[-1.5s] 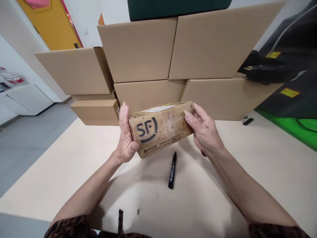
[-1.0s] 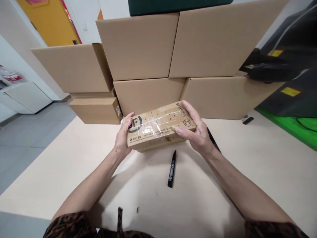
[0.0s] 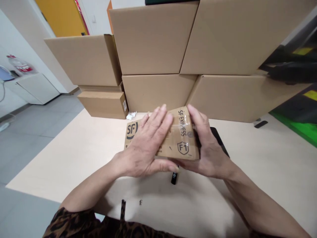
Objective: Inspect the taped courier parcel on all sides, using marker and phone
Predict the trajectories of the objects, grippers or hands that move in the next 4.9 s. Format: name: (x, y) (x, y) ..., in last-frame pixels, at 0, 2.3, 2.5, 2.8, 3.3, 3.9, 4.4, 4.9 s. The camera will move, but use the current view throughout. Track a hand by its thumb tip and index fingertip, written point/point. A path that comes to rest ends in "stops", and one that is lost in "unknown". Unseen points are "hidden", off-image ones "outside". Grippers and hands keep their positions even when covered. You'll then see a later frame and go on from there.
small cardboard parcel with yellow tape: (163, 136) (156, 107) (164, 107) (167, 108) (164, 108) (164, 113) (163, 115) (168, 126)
left hand: (178, 170)/(175, 115) (140, 106)/(132, 97) (141, 107)/(136, 99) (140, 107)/(142, 103) (150, 121)/(132, 99) (164, 138)/(165, 116) (150, 133)/(148, 108) (146, 114)/(144, 112)
right hand: (168, 162)/(189, 105) (177, 129)/(186, 98) (193, 113)/(186, 100) (193, 115)/(185, 103) (186, 116)/(184, 107) (183, 117)/(181, 116) (186, 112)/(177, 114) (177, 123)/(186, 107)

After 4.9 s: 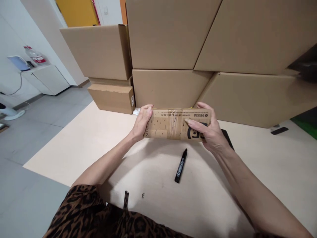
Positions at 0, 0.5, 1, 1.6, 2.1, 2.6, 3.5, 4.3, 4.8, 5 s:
small cardboard parcel with yellow tape: (177, 124) (176, 123) (175, 115) (177, 119) (185, 117) (182, 122) (179, 131) (176, 130) (166, 129) (163, 129)
left hand: (155, 109)/(153, 108) (154, 106)/(151, 106) (147, 108)/(155, 112) (150, 113)/(153, 106) (163, 141)/(154, 93) (180, 148)/(169, 110) (171, 132)/(167, 113) (174, 136)/(172, 113) (163, 115)/(161, 117) (158, 123)/(161, 105)
right hand: (187, 121)/(197, 105) (201, 111)/(198, 106) (208, 119)/(214, 94) (193, 133)/(193, 107) (203, 140)/(229, 91) (186, 143)/(205, 100) (182, 141)/(198, 106) (173, 145)/(201, 101) unknown

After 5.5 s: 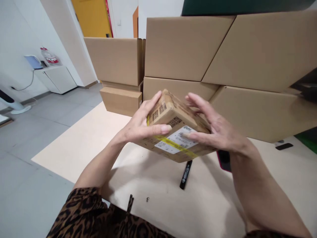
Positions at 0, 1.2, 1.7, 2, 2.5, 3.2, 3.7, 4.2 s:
small cardboard parcel with yellow tape: (174, 128) (186, 124) (185, 125) (188, 126) (181, 124) (177, 126) stops
black marker pen: (186, 174) (186, 174) (186, 174) (186, 174) (186, 174) (186, 174) (188, 173) (233, 167)
left hand: (167, 132)/(163, 91) (148, 100)/(162, 103) (161, 106)/(167, 106) (155, 105)/(165, 107) (162, 116)/(165, 115) (160, 118)/(159, 114) (163, 120)/(160, 112) (163, 120)/(158, 111)
right hand: (185, 136)/(185, 96) (220, 110)/(200, 109) (212, 112)/(195, 112) (212, 113)/(195, 111) (217, 109)/(196, 110) (206, 160)/(199, 158) (196, 168)/(187, 168) (206, 162)/(212, 167)

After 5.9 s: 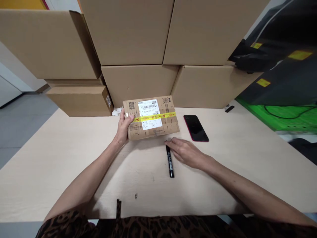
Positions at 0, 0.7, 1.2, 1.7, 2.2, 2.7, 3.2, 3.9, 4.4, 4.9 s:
black smartphone with red case: (196, 128) (195, 128) (192, 128) (183, 119) (161, 117) (160, 116) (185, 112) (192, 124) stops
right hand: (175, 146)/(167, 145) (185, 128)/(201, 117) (191, 125)/(196, 123) (188, 120)/(192, 110) (168, 117)/(174, 109) (167, 116)/(173, 108) (190, 111)/(197, 108) (192, 122)/(198, 121) (195, 125)/(195, 124) (196, 125)/(196, 123)

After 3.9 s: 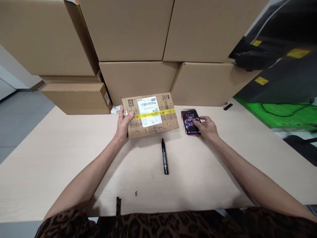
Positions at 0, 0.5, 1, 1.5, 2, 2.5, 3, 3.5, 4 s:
small cardboard parcel with yellow tape: (150, 115) (150, 114) (150, 115) (150, 114) (149, 115) (156, 111) (154, 117) (160, 100) (167, 101)
black smartphone with red case: (191, 122) (190, 123) (191, 122) (191, 123) (190, 123) (193, 123) (199, 122) hidden hidden
left hand: (134, 112)/(128, 103) (134, 112)/(129, 102) (134, 111)/(129, 103) (134, 111)/(125, 103) (133, 111)/(129, 104) (131, 112)/(131, 101) (127, 104)/(126, 100) (143, 125)/(130, 99) (129, 122)/(128, 90)
right hand: (191, 120)/(197, 119) (194, 123)/(194, 122) (195, 123)/(195, 121) (196, 123)/(198, 120) (189, 119)/(188, 115) (173, 110)/(172, 94) (162, 133)/(186, 104) (201, 96)/(180, 95) (191, 102)/(190, 103)

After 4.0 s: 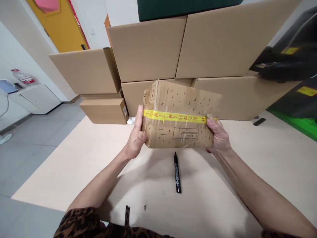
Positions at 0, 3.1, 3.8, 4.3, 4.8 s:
small cardboard parcel with yellow tape: (178, 115) (169, 118) (175, 118) (181, 117) (165, 127)
left hand: (142, 133)/(143, 105) (128, 110)/(132, 111) (156, 155)/(150, 113) unknown
right hand: (204, 117)/(204, 118) (185, 130)/(200, 106) (215, 108)/(200, 110) (216, 114)/(210, 105) (201, 123)/(199, 107)

